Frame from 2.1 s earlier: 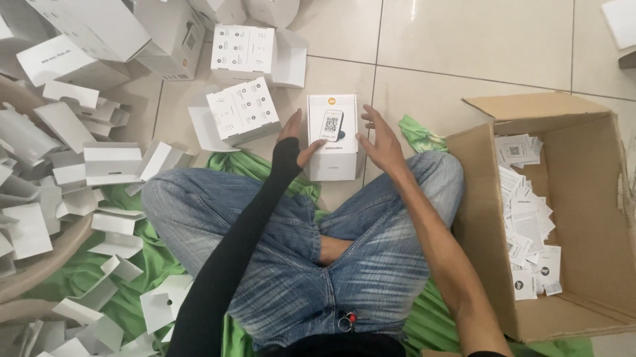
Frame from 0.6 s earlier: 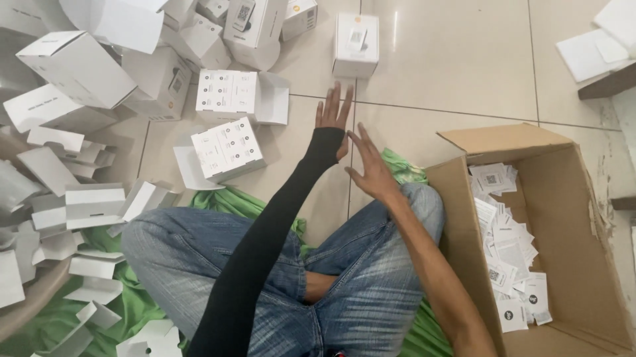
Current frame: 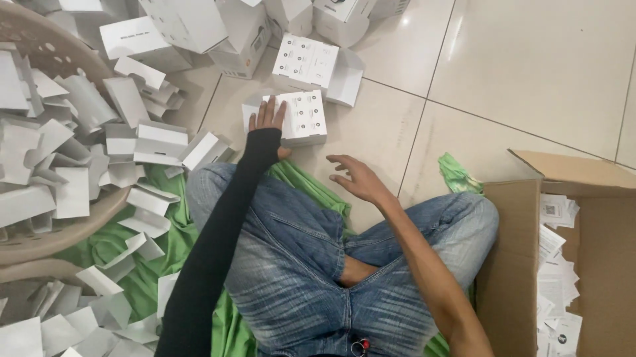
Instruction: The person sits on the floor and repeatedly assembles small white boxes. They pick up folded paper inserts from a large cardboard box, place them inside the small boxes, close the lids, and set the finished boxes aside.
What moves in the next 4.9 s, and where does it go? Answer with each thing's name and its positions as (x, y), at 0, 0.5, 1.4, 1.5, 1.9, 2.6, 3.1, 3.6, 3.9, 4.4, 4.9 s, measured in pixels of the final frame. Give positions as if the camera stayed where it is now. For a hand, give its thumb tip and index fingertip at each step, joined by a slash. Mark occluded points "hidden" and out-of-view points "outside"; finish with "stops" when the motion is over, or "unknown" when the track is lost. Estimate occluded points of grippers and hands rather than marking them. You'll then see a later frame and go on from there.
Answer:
white box with open lid: (296, 117) (343, 126) (400, 158) (402, 170) (385, 178) (391, 169) stops
paper leaflet with QR code: (553, 210) (553, 210) (553, 210) (553, 210) (553, 210) (600, 218) outside outside outside (618, 294) outside
folded text leaflet: hidden hidden hidden hidden hidden (564, 260) (605, 247) (583, 236) stops
paper leaflet with round black logo: outside outside outside outside outside outside outside outside outside outside (627, 344)
left hand: (295, 152)/(287, 104) (336, 136)/(317, 103) (369, 144)/(375, 133) (388, 158)/(400, 146) (418, 84)/(454, 51) (582, 242)/(601, 239) outside outside outside outside outside
right hand: (332, 178)/(331, 156) (385, 181)/(391, 162) (433, 179)/(440, 165) (431, 183)/(436, 165) (393, 208)/(417, 179) (600, 246)/(614, 228) outside outside (608, 318)/(627, 299) outside/(602, 337) outside

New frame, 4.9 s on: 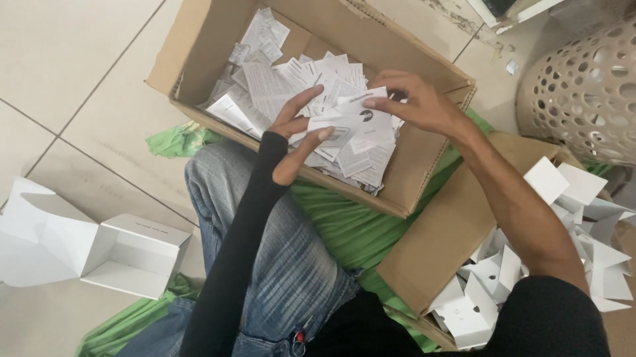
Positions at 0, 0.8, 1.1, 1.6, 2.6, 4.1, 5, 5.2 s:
white box with open lid: (129, 254) (129, 254) (129, 254) (159, 261) (144, 247) stops
paper leaflet with QR code: (331, 132) (233, 225) (195, 266) (180, 238) outside hidden hidden hidden
folded white cardboard insert: outside outside outside outside outside (130, 279) (122, 292) (122, 292)
left hand: (326, 132)/(331, 120) (225, 216)/(230, 203) (174, 261)/(177, 246) (172, 238)/(165, 233) outside (111, 303)/(93, 298) outside outside
right hand: (368, 105)/(363, 100) (294, 185)/(291, 173) (186, 270)/(188, 258) (173, 254)/(143, 241) outside (125, 276)/(106, 273) outside outside

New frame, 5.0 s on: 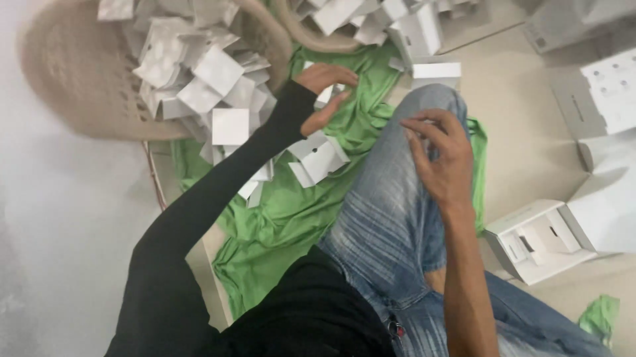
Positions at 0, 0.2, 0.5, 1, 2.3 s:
white cardboard insert with hole: (317, 158) (317, 158) (307, 175) (346, 150) (559, 305)
left hand: (346, 101)/(353, 87) (265, 121)/(268, 106) (282, 207)/(296, 176) (295, 187)/(307, 161) (556, 317)/(634, 296)
right hand: (410, 136)/(406, 124) (310, 135)/(306, 111) (315, 163)/(305, 134) (383, 132)/(373, 113) outside

